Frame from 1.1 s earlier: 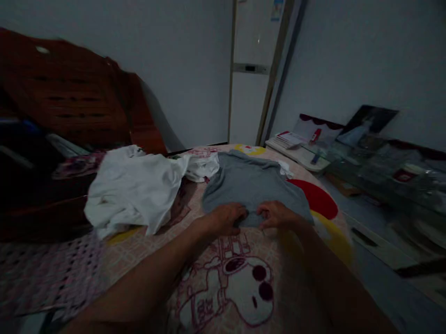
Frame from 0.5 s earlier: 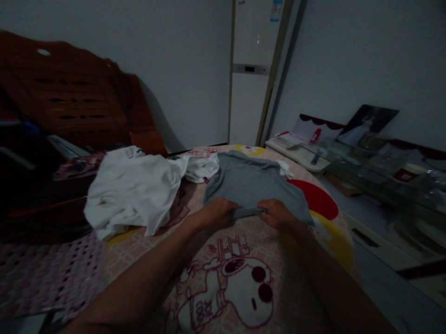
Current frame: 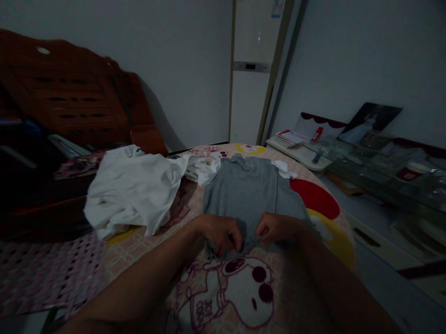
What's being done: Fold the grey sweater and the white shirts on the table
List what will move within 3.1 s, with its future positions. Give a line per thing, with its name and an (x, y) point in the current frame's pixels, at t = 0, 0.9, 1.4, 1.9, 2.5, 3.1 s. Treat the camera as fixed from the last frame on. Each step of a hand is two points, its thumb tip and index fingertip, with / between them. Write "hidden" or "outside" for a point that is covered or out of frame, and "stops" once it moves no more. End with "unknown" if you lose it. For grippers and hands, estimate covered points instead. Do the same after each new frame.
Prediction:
grey sweater with white sleeves: (249, 198) (246, 205) (246, 209) (246, 210) (248, 207) (247, 204)
left hand: (232, 257)/(237, 257) (195, 178)/(197, 163) (220, 164)/(217, 159) (216, 161)/(216, 155) (226, 178)/(226, 168) (197, 205)/(200, 190)
right hand: (262, 246)/(264, 245) (252, 237)/(251, 239) (250, 237)/(249, 240) (250, 236)/(249, 239) (250, 235)/(247, 237) (252, 234)/(247, 236)

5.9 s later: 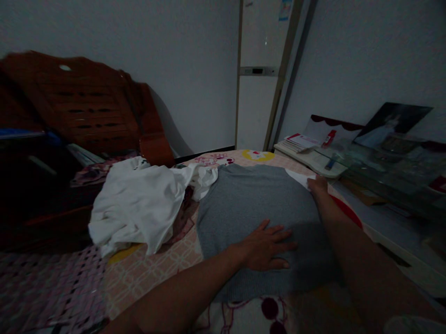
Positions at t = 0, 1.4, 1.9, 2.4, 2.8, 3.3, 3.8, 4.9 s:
left hand: (291, 270)/(299, 246) (275, 259)/(276, 262) (275, 288)/(279, 281) (283, 275)/(290, 268) (269, 254)/(269, 226) (269, 253)/(270, 229) (271, 260)/(275, 233) (203, 203)/(200, 205)
right hand: (305, 175)/(306, 168) (275, 219)/(272, 206) (275, 219)/(273, 206) (275, 218)/(273, 206) (269, 222)/(266, 208) (252, 200)/(251, 191) (246, 177)/(247, 172) (252, 220)/(250, 208)

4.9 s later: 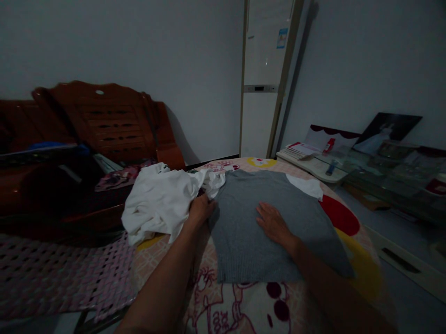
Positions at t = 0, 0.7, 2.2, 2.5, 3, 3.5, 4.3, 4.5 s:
grey sweater with white sleeves: (268, 218) (269, 217) (275, 216) (274, 216) (279, 216) stops
left hand: (213, 203)/(210, 205) (234, 210)/(230, 210) (220, 195)/(217, 194) (218, 190)/(215, 191) (232, 176)/(233, 164) (239, 192)/(242, 181) (258, 213)/(257, 200) (258, 216)/(258, 202)
right hand: (256, 219)/(254, 209) (253, 225)/(248, 218) (253, 232)/(246, 234) (254, 231)/(246, 233) (257, 230)/(249, 232) (261, 233)/(253, 233) (252, 244)/(252, 238) (253, 244)/(252, 237)

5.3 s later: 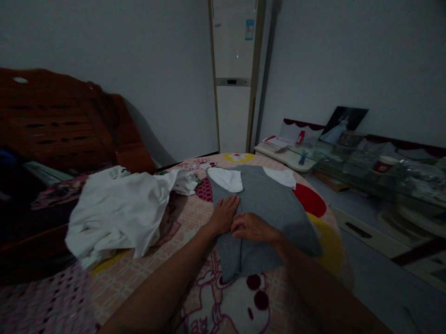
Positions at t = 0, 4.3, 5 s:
left hand: (238, 216)/(240, 199) (232, 202)/(238, 201) (233, 204)/(240, 203)
right hand: (233, 236)/(231, 236) (277, 168)/(277, 167) (238, 166)/(238, 162)

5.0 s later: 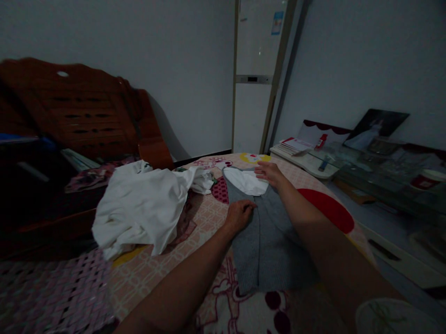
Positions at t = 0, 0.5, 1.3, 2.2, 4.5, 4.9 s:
grey sweater with white sleeves: (266, 221) (264, 221) (263, 219) (263, 218) (257, 199) (255, 193)
left hand: (250, 208)/(257, 207) (252, 209)/(258, 208) (299, 269)/(312, 261) (302, 268)/(309, 263) unknown
right hand: (257, 167)/(257, 163) (295, 211)/(299, 218) (300, 219)/(305, 228) (294, 228)/(298, 228) (278, 198)/(276, 199) (276, 211)/(270, 204)

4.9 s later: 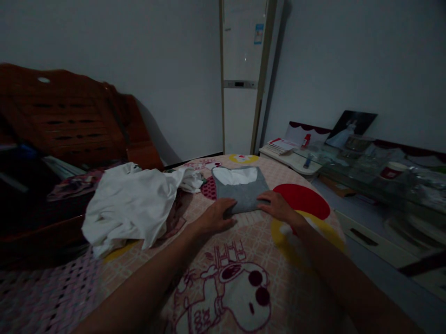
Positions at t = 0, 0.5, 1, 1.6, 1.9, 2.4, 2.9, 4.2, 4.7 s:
grey sweater with white sleeves: (241, 189) (241, 204) (246, 225) (248, 230) stops
left hand: (231, 217)/(235, 201) (221, 228)/(235, 230) (221, 187)/(221, 189) (231, 196)/(236, 193) (234, 197)/(238, 194) (238, 194)/(242, 193) (212, 185)/(211, 191) (220, 192)/(224, 189) (225, 194)/(226, 192)
right hand: (261, 205)/(256, 199) (270, 220)/(261, 221) (259, 199)/(257, 201) (253, 199)/(252, 199) (265, 208)/(273, 212) (245, 200)/(243, 200) (247, 208)/(242, 206) stops

